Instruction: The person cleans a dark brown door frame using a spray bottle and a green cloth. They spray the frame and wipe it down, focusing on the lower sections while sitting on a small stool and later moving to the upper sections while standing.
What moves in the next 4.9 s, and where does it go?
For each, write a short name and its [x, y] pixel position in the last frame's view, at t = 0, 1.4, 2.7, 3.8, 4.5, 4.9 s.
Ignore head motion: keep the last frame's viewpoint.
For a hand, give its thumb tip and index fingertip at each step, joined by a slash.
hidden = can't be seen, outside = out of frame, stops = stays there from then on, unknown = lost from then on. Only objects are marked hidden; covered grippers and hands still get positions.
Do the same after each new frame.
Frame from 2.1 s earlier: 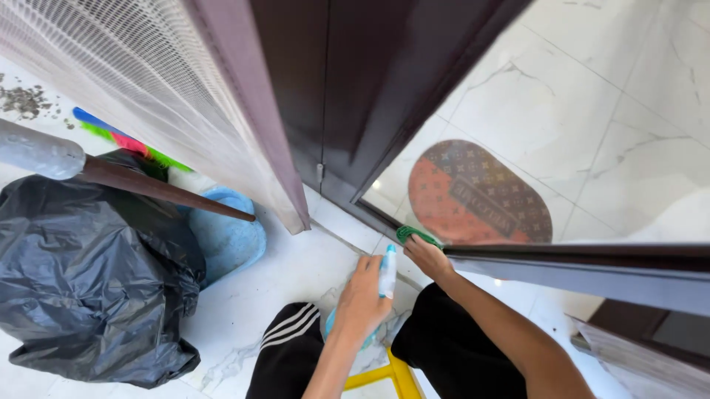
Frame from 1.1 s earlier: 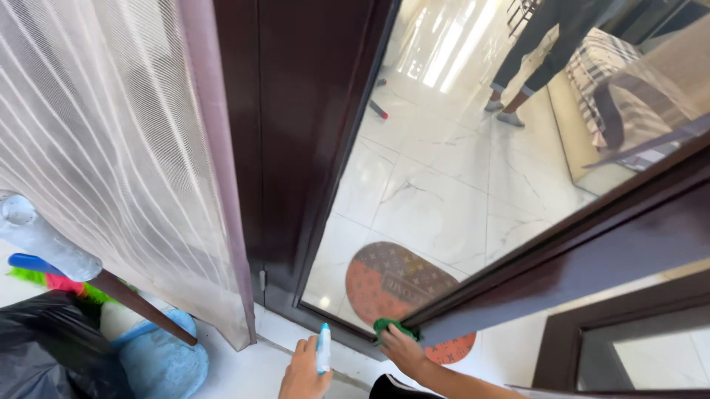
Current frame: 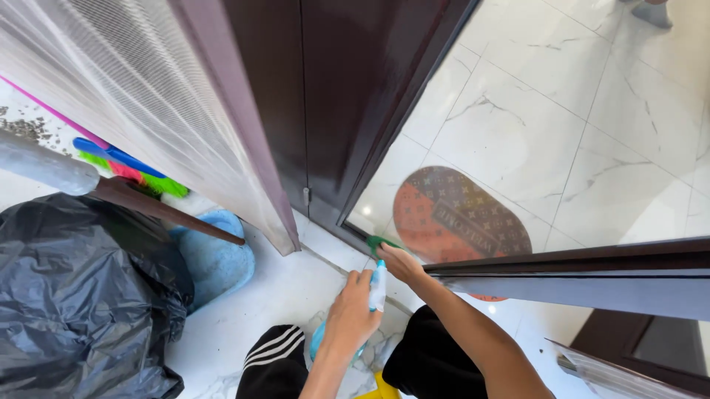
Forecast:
blue spray bottle: [361, 316] [345, 326] [344, 330] [346, 329] [332, 335] [322, 350]
green cloth: [382, 244] [387, 207] [423, 260] [394, 265] [328, 216] [351, 244]
left hand: [378, 301]/[371, 275] [366, 306]/[356, 279] [364, 310]/[355, 282] [359, 329]/[349, 294] [346, 338]/[334, 302] [328, 355]/[318, 318]
right hand: [386, 261]/[383, 253] [408, 254]/[378, 219] [422, 286]/[421, 280] [402, 281]/[393, 268] [337, 239]/[323, 225] [357, 258]/[347, 245]

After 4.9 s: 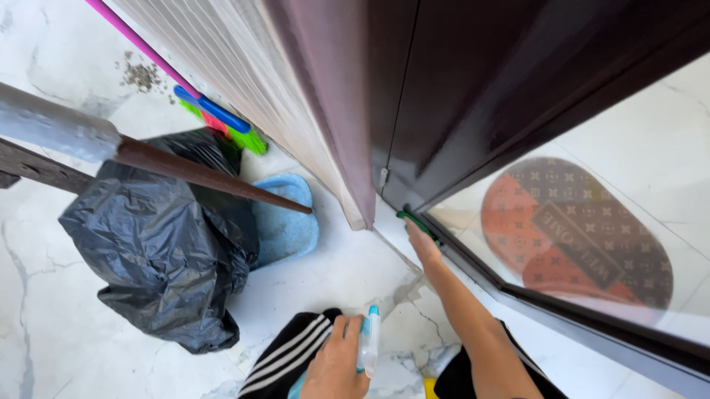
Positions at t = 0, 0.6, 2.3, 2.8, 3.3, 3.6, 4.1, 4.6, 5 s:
blue spray bottle: [362, 355] [411, 353] outside hidden hidden hidden hidden hidden hidden
green cloth: [417, 225] [454, 248] hidden [143, 356] hidden hidden hidden hidden hidden
blue long-handled dustpan: [282, 218] [282, 218] [282, 218] [282, 218] outside outside hidden hidden hidden
left hand: [368, 362]/[364, 315] [426, 357]/[421, 311] outside outside unknown
right hand: [420, 243]/[411, 225] [451, 271]/[449, 255] unknown

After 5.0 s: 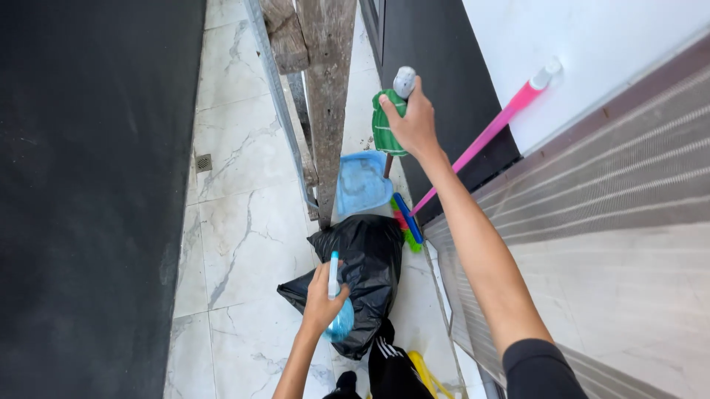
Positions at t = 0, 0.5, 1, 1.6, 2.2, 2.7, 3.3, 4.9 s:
blue spray bottle: [338, 308] [330, 306] [356, 267] [359, 337] outside outside outside hidden
green cloth: [389, 122] [382, 164] [397, 255] [540, 388] outside outside hidden hidden
blue long-handled dustpan: [364, 183] [357, 189] [346, 201] [346, 201] [346, 201] [346, 201] [346, 201] hidden
left hand: [344, 286]/[339, 260] [337, 285]/[330, 261] [364, 248]/[362, 223] [380, 316]/[387, 288] [365, 396]/[375, 371] outside unknown
right hand: [382, 96]/[401, 85] [378, 144]/[389, 137] [399, 233]/[393, 234] [568, 386]/[542, 363] outside outside unknown

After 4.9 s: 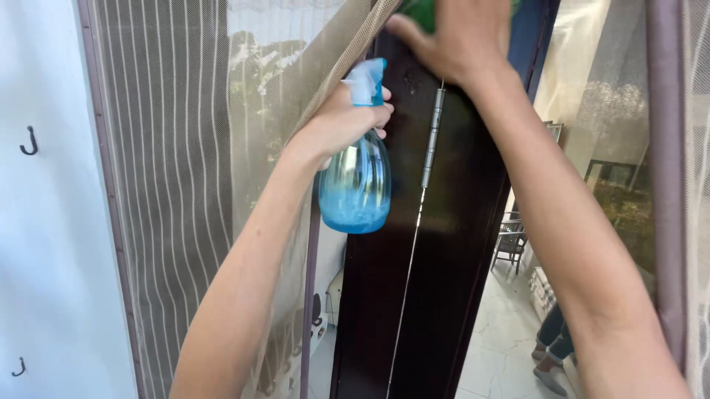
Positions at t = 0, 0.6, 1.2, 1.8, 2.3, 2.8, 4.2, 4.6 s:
blue spray bottle: [355, 172] [318, 138] [338, 118] [364, 63] [353, 55] [326, 128] [274, 334] [280, 335]
green cloth: [427, 13] [421, 68] [424, 82] hidden hidden hidden [376, 335] [398, 222]
striped mesh curtain: [211, 155] [185, 138] [207, 121] [190, 104] [181, 128] [199, 142] [209, 208] [211, 202]
left hand: [386, 112]/[388, 97] [352, 85]/[344, 82] [366, 67]/[344, 39] [389, 7]/outside [400, 26]/[387, 12] [358, 130]/[346, 112] [296, 290]/[295, 262] [300, 292]/[302, 265]
right hand: [406, 22]/outside [380, 99]/[376, 54] [368, 134]/[381, 74] unknown

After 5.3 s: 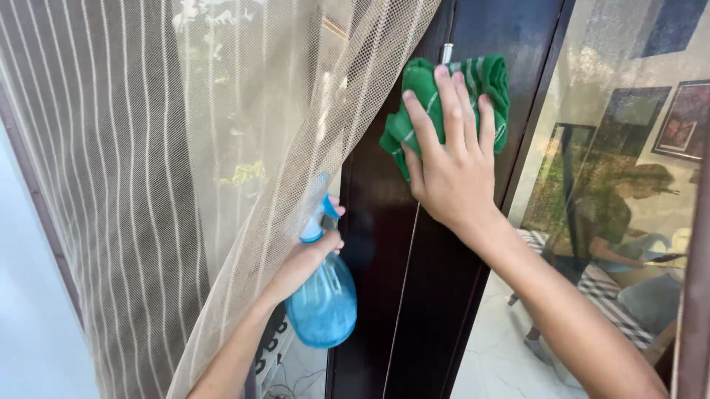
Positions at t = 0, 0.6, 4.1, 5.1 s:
blue spray bottle: [322, 283] [297, 303] [257, 126] [204, 145]
green cloth: [446, 111] [407, 131] hidden hidden
striped mesh curtain: [189, 166] [169, 188] [115, 64] [120, 59]
left hand: [335, 232]/[334, 200] [325, 257]/[325, 233] [279, 52]/[263, 54] [188, 31]/outside
right hand: [408, 135]/[414, 84] [379, 161]/[366, 128] unknown

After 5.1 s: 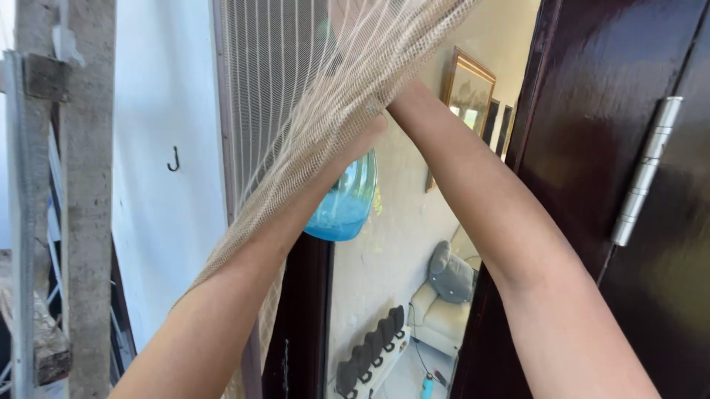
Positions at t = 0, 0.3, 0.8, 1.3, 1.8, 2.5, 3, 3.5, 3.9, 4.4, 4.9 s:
blue spray bottle: [344, 188] [343, 186] [349, 216] [357, 215] [364, 213] [367, 246] [319, 236] [299, 235] [299, 227] [323, 233] [342, 270]
green cloth: hidden hidden hidden hidden hidden [471, 138] [428, 95] [370, 96] [356, 147] [430, 119] hidden
striped mesh curtain: [305, 122] [296, 121] [320, 133] [327, 134] [315, 143] [317, 161] [300, 144] [278, 132] [273, 143] [295, 151] [309, 172]
left hand: [353, 103]/[345, 72] [363, 113]/[359, 89] [362, 135]/[357, 120] [370, 143]/[365, 132] [388, 145]/[380, 130] [409, 183]/[398, 171] [346, 171]/[339, 147] [321, 166]/[318, 147] [322, 159]/[321, 145] [350, 166]/[344, 140] [375, 218]/[366, 195]
right hand: [362, 73]/[367, 62] [402, 33]/[408, 30] [381, 102]/[378, 88] [409, 103]/[416, 82] [445, 81]/[477, 57] [437, 185]/[431, 141] [379, 143]/[386, 102] [331, 121]/[326, 94] [331, 187]/[324, 157] [404, 156]/[394, 120] [464, 106]/[474, 120]

